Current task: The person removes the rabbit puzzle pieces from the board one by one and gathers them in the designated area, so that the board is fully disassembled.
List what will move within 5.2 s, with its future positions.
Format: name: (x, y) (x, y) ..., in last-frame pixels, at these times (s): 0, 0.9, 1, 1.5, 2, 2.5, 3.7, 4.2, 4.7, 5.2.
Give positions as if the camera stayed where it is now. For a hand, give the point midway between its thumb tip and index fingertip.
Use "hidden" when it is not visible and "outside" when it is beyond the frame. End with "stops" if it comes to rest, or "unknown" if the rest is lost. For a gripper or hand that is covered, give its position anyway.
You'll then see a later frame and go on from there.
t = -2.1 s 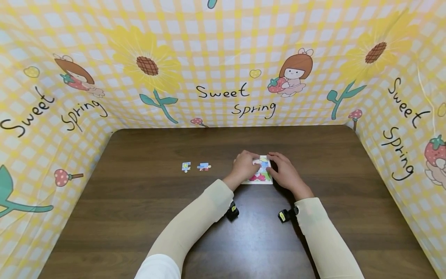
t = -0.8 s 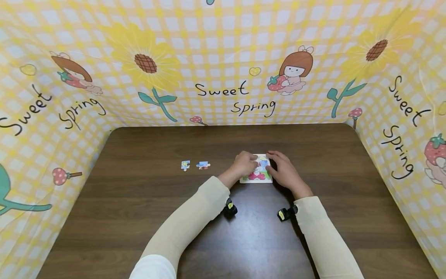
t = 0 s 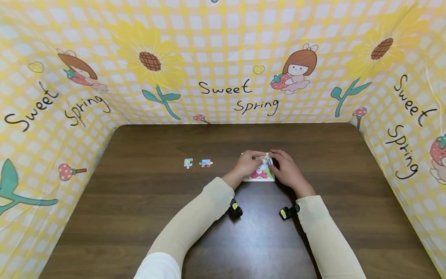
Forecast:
blue and yellow corner puzzle piece: (268, 160) (267, 159) (267, 159) (257, 158) (234, 160) (224, 162) hidden (221, 163) stops
left hand: (256, 156) (257, 156) (256, 156) (248, 154) (224, 157) (214, 161) (232, 163) (244, 165) (242, 167) (241, 169)

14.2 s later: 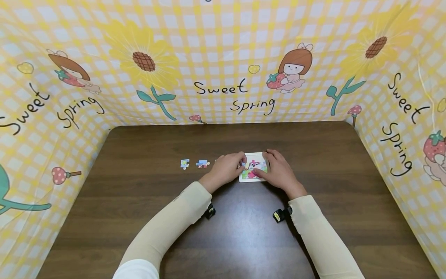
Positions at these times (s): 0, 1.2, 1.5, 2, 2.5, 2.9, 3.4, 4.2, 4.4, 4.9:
blue edge puzzle piece with yellow rabbit ear: (246, 167) (247, 166) (247, 166) (247, 166) (247, 166) (250, 166) (247, 165) (216, 164) (202, 171) (180, 183)
left hand: (237, 164) (237, 164) (237, 164) (237, 164) (237, 164) (242, 164) (241, 163) (212, 158) (198, 166) (177, 178)

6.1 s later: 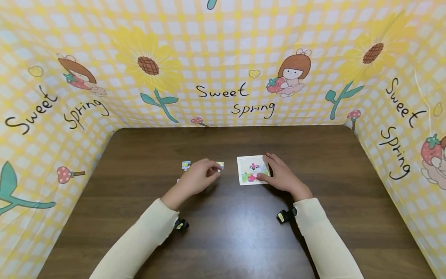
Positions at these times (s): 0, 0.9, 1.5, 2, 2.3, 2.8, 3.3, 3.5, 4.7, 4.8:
left hand: (214, 172) (245, 164) stops

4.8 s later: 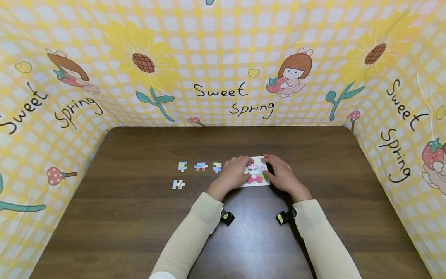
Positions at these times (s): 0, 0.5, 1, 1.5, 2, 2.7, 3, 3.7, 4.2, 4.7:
pink and white rabbit face puzzle piece: (252, 169) (251, 169) (251, 168) (240, 169) (206, 177) (199, 185) stops
left hand: (245, 168) (244, 168) (244, 166) (232, 167) (199, 175) (192, 183) stops

